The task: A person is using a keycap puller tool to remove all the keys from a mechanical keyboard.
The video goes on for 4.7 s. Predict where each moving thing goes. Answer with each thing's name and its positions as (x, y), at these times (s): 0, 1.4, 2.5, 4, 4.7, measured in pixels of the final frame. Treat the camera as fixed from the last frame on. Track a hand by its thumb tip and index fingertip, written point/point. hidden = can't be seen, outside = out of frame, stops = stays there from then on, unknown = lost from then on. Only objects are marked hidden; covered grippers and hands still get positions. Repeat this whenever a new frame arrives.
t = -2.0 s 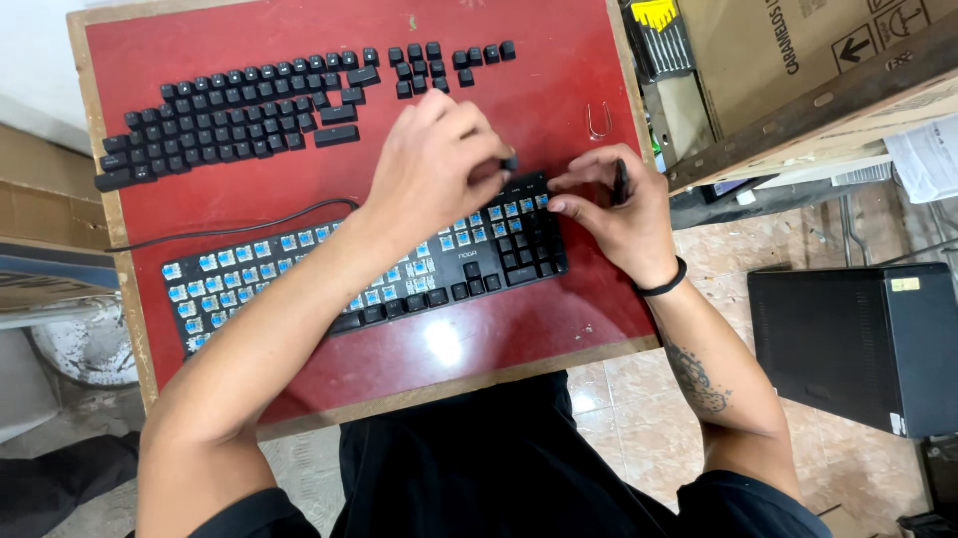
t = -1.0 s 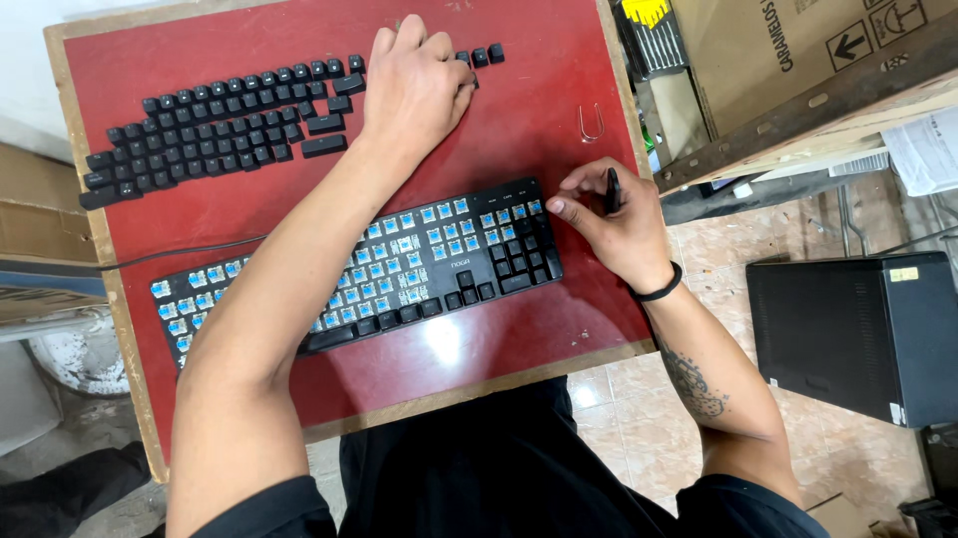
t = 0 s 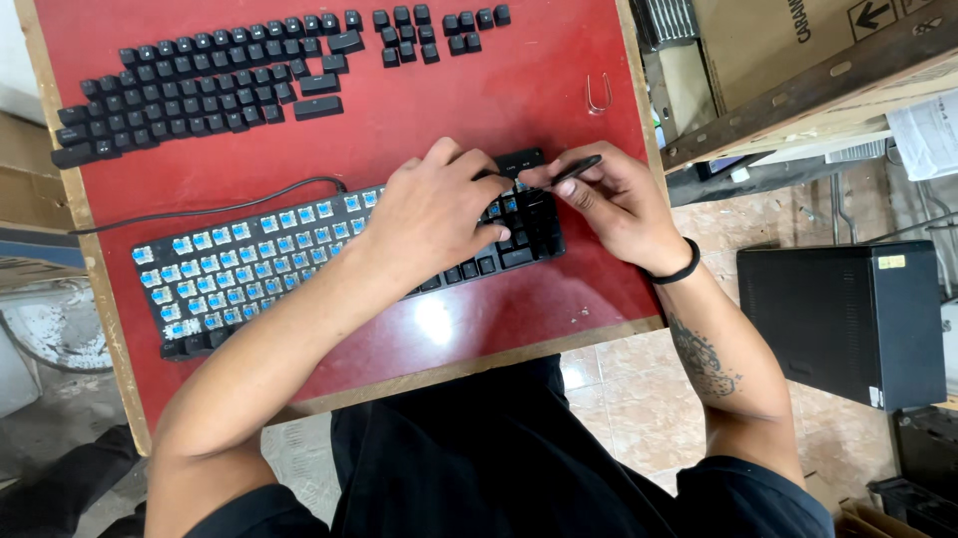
black-handled wire keycap puller: (564, 173) (587, 138) (631, 122) (630, 157) (574, 197)
small black keycap: hidden (534, 202) (485, 99) (492, 37) (492, 37)
left hand: (501, 233)/(499, 192) (532, 182)/(521, 191) (483, 138)/(482, 97) (532, 192)/(547, 181) (540, 195)/(533, 197)
right hand: (560, 180)/(550, 169) (596, 137)/(584, 122) (639, 121)/(632, 107) (617, 176)/(596, 147) (547, 226)/(568, 209)

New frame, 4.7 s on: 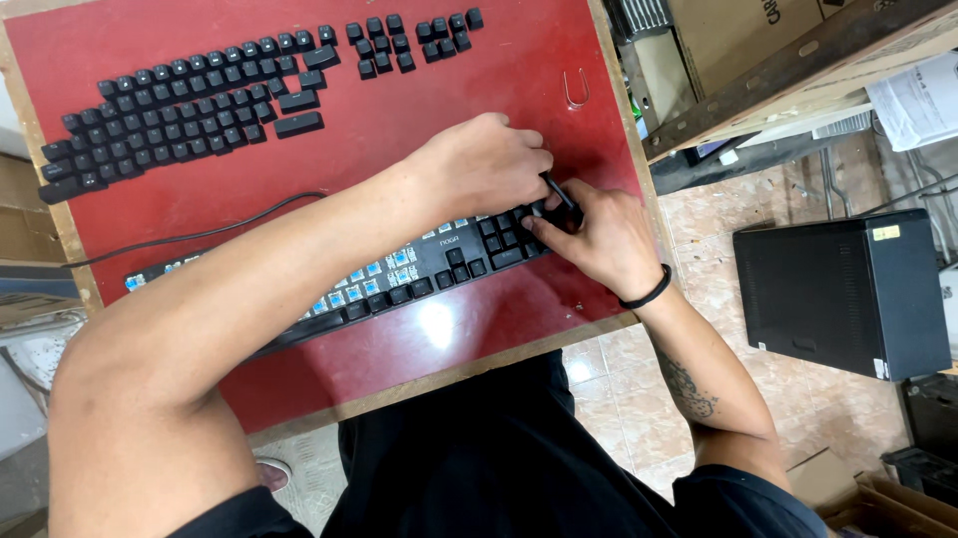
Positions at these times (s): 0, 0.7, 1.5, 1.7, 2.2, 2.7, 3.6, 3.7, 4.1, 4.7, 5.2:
black-handled wire keycap puller: (558, 194) (592, 174) (587, 158) (591, 163) (615, 158) (603, 161) (640, 155) stops
long black keycap: (541, 189) (548, 177) (553, 165) (560, 179) (577, 173) (581, 175) (615, 171) stops
left hand: (525, 195)/(518, 197) (542, 175)/(542, 166) (550, 177)/(545, 169) (549, 190)/(548, 187) (568, 197)/(559, 197) (543, 187)/(541, 185) (526, 203)/(519, 208) (527, 209)/(519, 204) (525, 205)/(521, 206) (525, 203)/(522, 202) (521, 189)/(517, 202)
right hand: (534, 225)/(553, 206) (552, 196)/(561, 176) (551, 178)/(546, 159) (550, 194)/(551, 176) (560, 187)/(573, 170) (579, 176)/(578, 168) (608, 172)/(609, 165) (608, 172)/(610, 166) (604, 171)/(607, 165) stops

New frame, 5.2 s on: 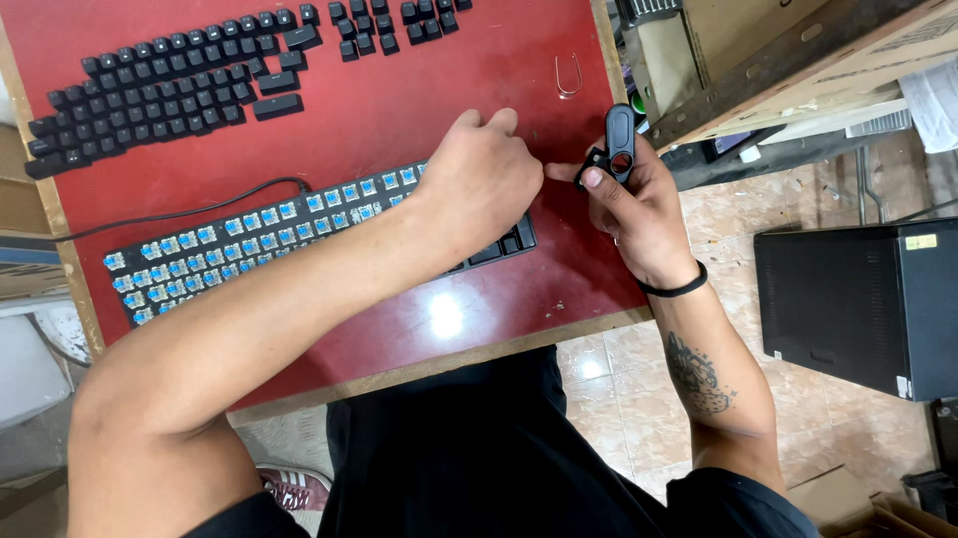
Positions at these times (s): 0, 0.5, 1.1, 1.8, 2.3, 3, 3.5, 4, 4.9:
black-handled wire keycap puller: (621, 149) (611, 157) (576, 155) (502, 14) (492, 17) (572, 113) (514, 181) (472, 201) (487, 194)
long black keycap: (591, 164) (582, 171) (523, 180) (481, 39) (472, 27) (462, 28) stops
left hand: (508, 179)/(504, 193) (504, 170)/(509, 164) (511, 180)/(521, 166) (404, 205)/(404, 141) (397, 225)/(398, 153) (411, 227)/(410, 162) (441, 241)/(441, 209) (438, 247)/(438, 211) (437, 250)/(436, 215)
right hand: (583, 169)/(588, 157) (573, 182)/(592, 176) (519, 199)/(548, 173) (485, 54)/(517, 54) (484, 46)/(493, 44) (572, 123)/(549, 125) (499, 190)/(485, 204) (465, 213)/(458, 207) (469, 201)/(461, 194)

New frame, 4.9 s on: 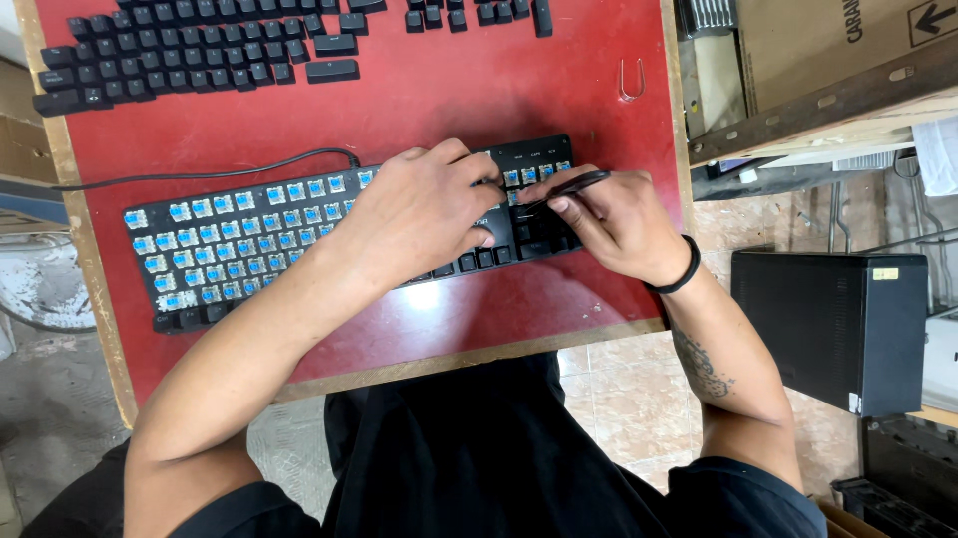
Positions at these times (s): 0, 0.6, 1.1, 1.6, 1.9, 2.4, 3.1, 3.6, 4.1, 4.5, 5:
black-handled wire keycap puller: (563, 190) (575, 185) (544, 215) (553, 204) (574, 180) (608, 141) (557, 148) (627, 87) (633, 88) (614, 112) (573, 195)
small black keycap: hidden hidden hidden hidden (524, 215) (530, 201) (524, 159) (487, 94) (494, 42) (492, 34) (492, 34)
left hand: (486, 240)/(488, 204) (486, 239)/(487, 205) (488, 238)/(487, 205) (487, 235)/(486, 203) (489, 239)/(488, 203) (526, 185)/(513, 189) (520, 163)/(503, 171) (464, 80)/(464, 98) (468, 26)/(470, 42) (510, 67)/(489, 63) (498, 213)/(506, 176)
right hand: (545, 196)/(534, 187) (556, 190)/(542, 187) (532, 207)/(519, 204) (539, 201)/(526, 201) (551, 193)/(536, 188) (590, 160)/(566, 156) (525, 173)/(541, 162) (585, 105)/(587, 93) (590, 105)/(594, 98) (624, 119)/(588, 113) (558, 203)/(546, 190)

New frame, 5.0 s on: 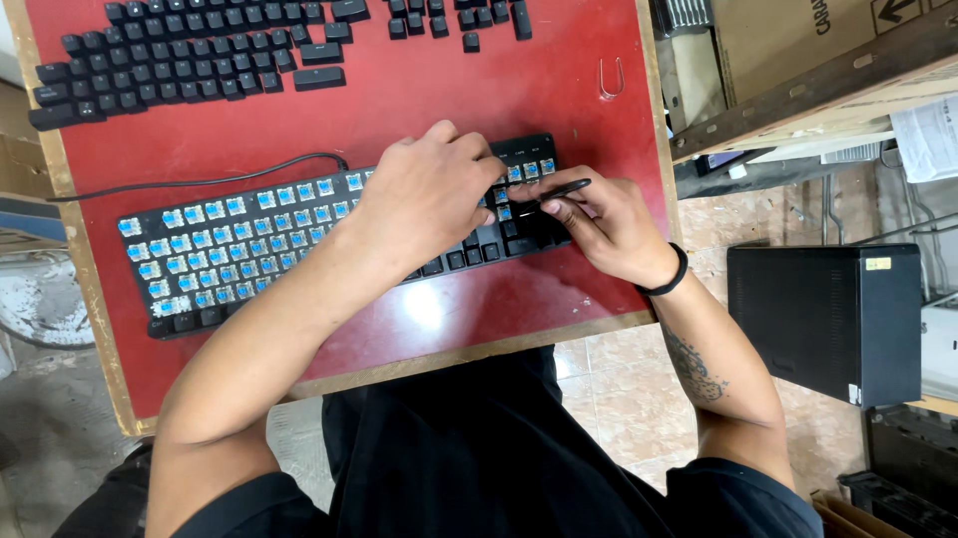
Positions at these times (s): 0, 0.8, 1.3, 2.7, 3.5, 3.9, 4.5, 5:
black-handled wire keycap puller: (555, 193) (596, 145) (628, 142) (613, 160) (625, 131) (636, 135) stops
small black keycap: (529, 204) (537, 196) (532, 164) (565, 183) (579, 151) (588, 150) stops
blue and white key switch: hidden (532, 203) (529, 177) (556, 199) (528, 189) hidden hidden hidden
left hand: (485, 214)/(492, 178) (479, 214)/(491, 174) (517, 156)/(512, 170) (544, 176)/(536, 188) (523, 197)/(528, 178) (524, 208)/(518, 214) (531, 204)/(510, 209) (531, 206)/(522, 205)
right hand: (541, 201)/(529, 189) (585, 158)/(571, 152) (613, 155)/(609, 135) (563, 189)/(567, 166) (557, 177)/(569, 141) (565, 165)/(582, 142) stops

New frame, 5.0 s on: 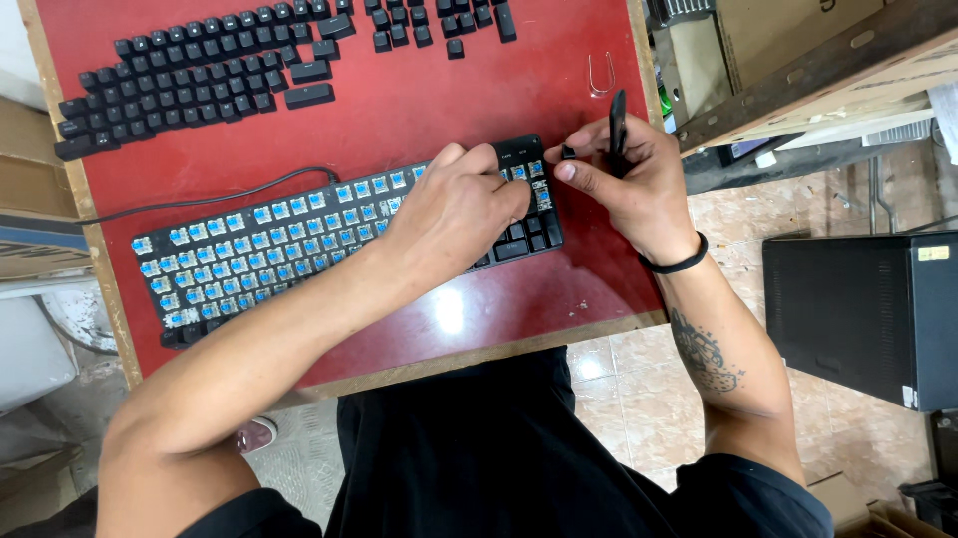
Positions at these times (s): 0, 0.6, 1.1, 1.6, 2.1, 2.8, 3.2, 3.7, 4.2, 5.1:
black-handled wire keycap puller: (617, 133) (589, 156) (572, 163) (603, 140) (607, 135) (574, 172) (544, 201) (603, 131) (622, 123) (617, 131)
small black keycap: (567, 152) (545, 169) (515, 121) (491, 81) (482, 52) (471, 47) (471, 47) (471, 47) (471, 47) hidden
small black keycap: (530, 211) (530, 211) (530, 211) (530, 211) (530, 211) hidden hidden (549, 194) (534, 159) (507, 98)
left hand: (521, 211)/(511, 210) (507, 209)/(500, 198) (517, 172)/(507, 181) (490, 69)/(476, 68) (477, 41)/(475, 43) (513, 217)/(507, 170) (508, 250)/(504, 199) (518, 222)/(520, 170) (530, 189)/(521, 190) (509, 97)/(504, 93)
right hand: (544, 168)/(562, 143) (536, 181)/(563, 120) (522, 198)/(553, 98) (545, 166)/(570, 119) (556, 154)/(576, 120) (559, 189)/(549, 175) (535, 203)/(520, 196) (597, 142)/(582, 128) (604, 142)/(585, 130) (586, 142)/(577, 133)

